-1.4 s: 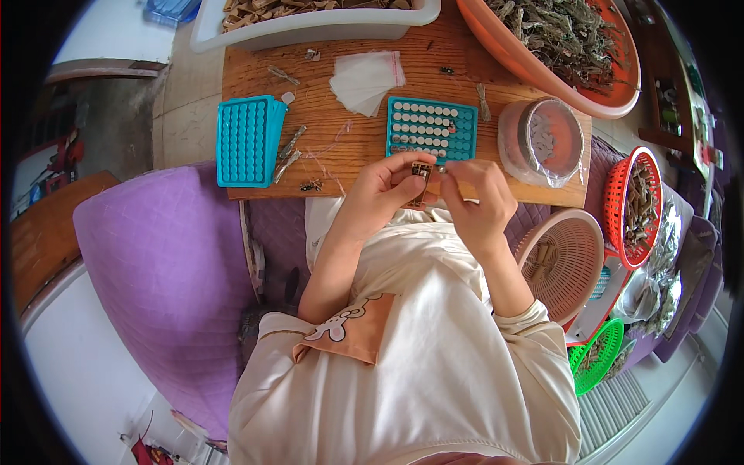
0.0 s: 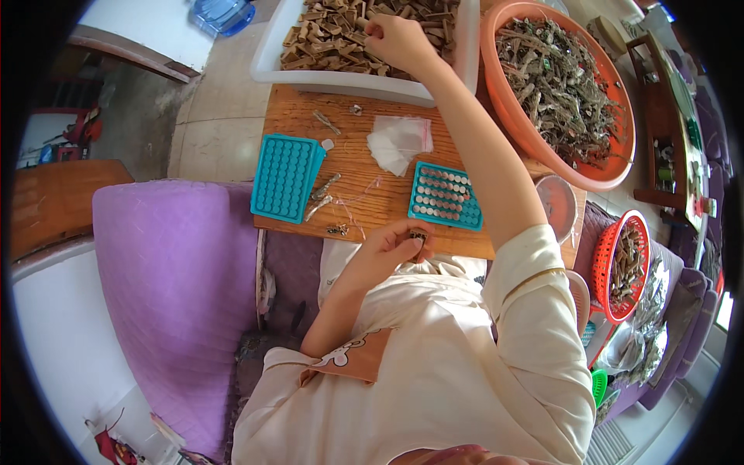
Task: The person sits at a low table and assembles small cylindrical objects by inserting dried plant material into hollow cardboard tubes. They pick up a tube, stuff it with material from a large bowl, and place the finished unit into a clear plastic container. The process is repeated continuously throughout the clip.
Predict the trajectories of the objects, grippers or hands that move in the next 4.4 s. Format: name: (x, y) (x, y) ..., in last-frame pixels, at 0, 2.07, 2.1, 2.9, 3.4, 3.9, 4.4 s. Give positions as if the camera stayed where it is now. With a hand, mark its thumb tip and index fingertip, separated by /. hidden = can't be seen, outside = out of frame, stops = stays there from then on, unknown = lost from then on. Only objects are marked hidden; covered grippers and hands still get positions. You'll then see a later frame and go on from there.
brown cylindrical casing with wire: (417, 242) (434, 233) (432, 231) (408, 212) (410, 217) (420, 221) (433, 225)
brown half-tube cover: (374, 30) (438, 231) (437, 230) (412, 212) (413, 216) (422, 221) (435, 226)
left hand: (417, 245)/(430, 232) (450, 242)/(448, 215) (448, 241)/(447, 216) (404, 212)/(421, 203) (407, 213)/(425, 206) (406, 209)/(429, 197) (415, 215)/(436, 204)
right hand: (367, 40)/(371, 29) (425, 247)/(428, 225) (423, 246)/(425, 224) (536, 196)/(538, 187) (538, 197)/(537, 189) (569, 218)/(565, 210) (571, 242)/(572, 234)

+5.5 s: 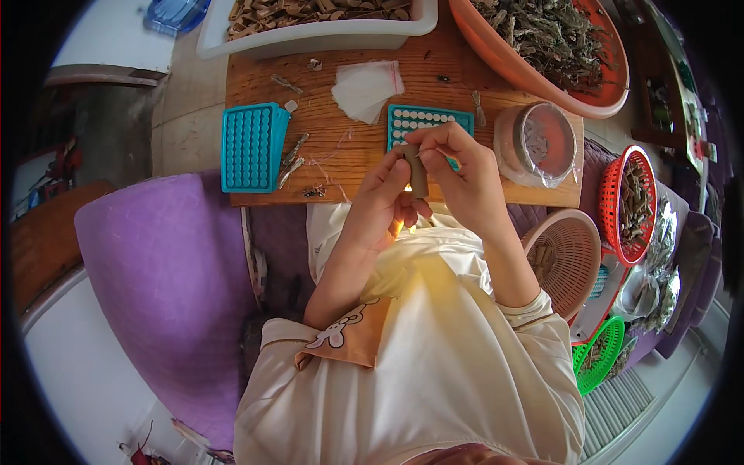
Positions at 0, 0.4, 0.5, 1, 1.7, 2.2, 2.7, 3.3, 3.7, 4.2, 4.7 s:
brown cylindrical casing with wire: (416, 171) (423, 187) (425, 188) (518, 224) hidden hidden hidden hidden hidden hidden hidden
brown half-tube cover: (418, 171) (426, 187) (428, 188) (521, 224) hidden hidden hidden hidden hidden hidden hidden
open brown half-tube casing: hidden hidden hidden hidden hidden hidden (375, 69) (434, 126) (446, 151) (429, 140) (427, 145)
small dark electronic component: (443, 78) (443, 78) (443, 78) (443, 78) (443, 78) (442, 75) (452, 79) (448, 139) (458, 162) (422, 135) (420, 139)
left hand: (396, 156)/(420, 150) (412, 170)/(429, 160) (415, 172)/(433, 162) (455, 172)/(453, 136) outside outside (397, 65)/(388, 46) (433, 144)/(439, 99) (447, 181)/(448, 119) (416, 144)/(420, 100) (401, 136)/(420, 112)
right hand: (426, 151)/(427, 147) (435, 168)/(433, 165) (440, 174)/(436, 166) (532, 240)/(537, 216) (547, 257)/(548, 247) (454, 77)/(455, 68) (467, 92)/(471, 85) (459, 148)/(470, 145) (457, 164)/(474, 164) (453, 169)/(462, 158) (449, 175)/(464, 162)

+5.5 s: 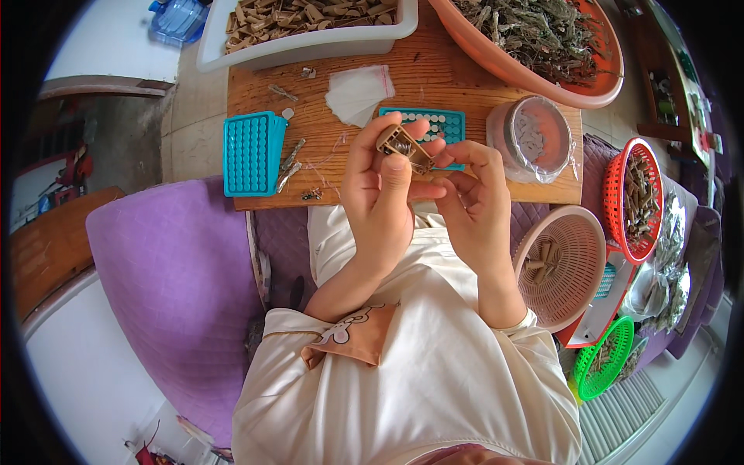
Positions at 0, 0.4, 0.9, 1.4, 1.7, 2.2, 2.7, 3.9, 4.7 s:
open brown half-tube casing: (406, 149) (411, 144) (400, 143) (416, 154) (410, 174) (401, 186) (403, 192) (397, 187) (398, 181)
small dark electronic component: (399, 144) (404, 137) (393, 136) (420, 158) (411, 176) (401, 177) (403, 183) hidden hidden
silver button battery: hidden hidden hidden hidden hidden (443, 126) (425, 169) hidden hidden
left hand: (395, 154)/(392, 115) (391, 138)/(402, 114) (384, 136)/(394, 108) (422, 164)/(420, 139) (417, 181)/(415, 156) (401, 179)/(406, 156) (404, 192)/(409, 163) (398, 178)/(410, 164) (399, 174)/(408, 160)
right hand: (438, 183)/(449, 149) (435, 173)/(443, 131) (428, 177)/(427, 132) (420, 163)/(426, 134) (414, 191)/(410, 159) (447, 126)/(457, 112) (431, 169)/(438, 159) (451, 133)/(453, 123) (437, 147)/(438, 136)

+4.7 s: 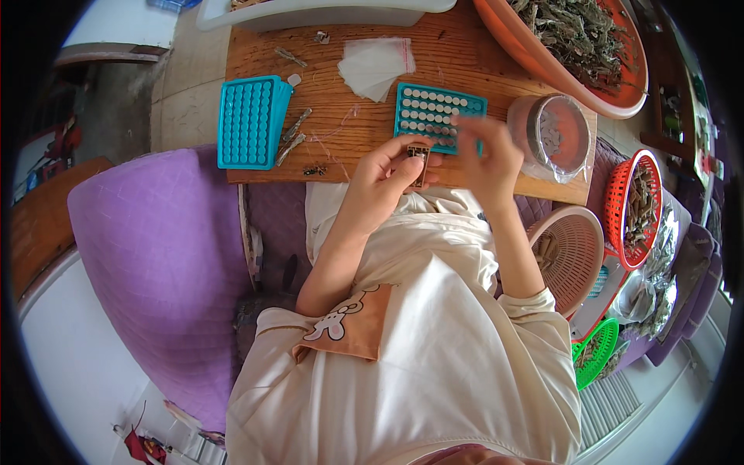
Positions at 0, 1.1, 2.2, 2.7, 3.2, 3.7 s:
open brown half-tube casing: (416, 164) (422, 164) (400, 174) (377, 180) (285, 138) (337, 100)
brown half-tube cover: hidden hidden hidden outside outside (357, 200)
left hand: (419, 157)/(428, 143) (428, 167)/(434, 150) (397, 174)/(408, 160) (379, 185)/(391, 168) (281, 138)/(276, 122) (314, 95)/(307, 76)
right hand: (460, 132)/(463, 121) (437, 161)/(441, 153) outside outside (328, 0)/outside (377, 204)/(364, 177)

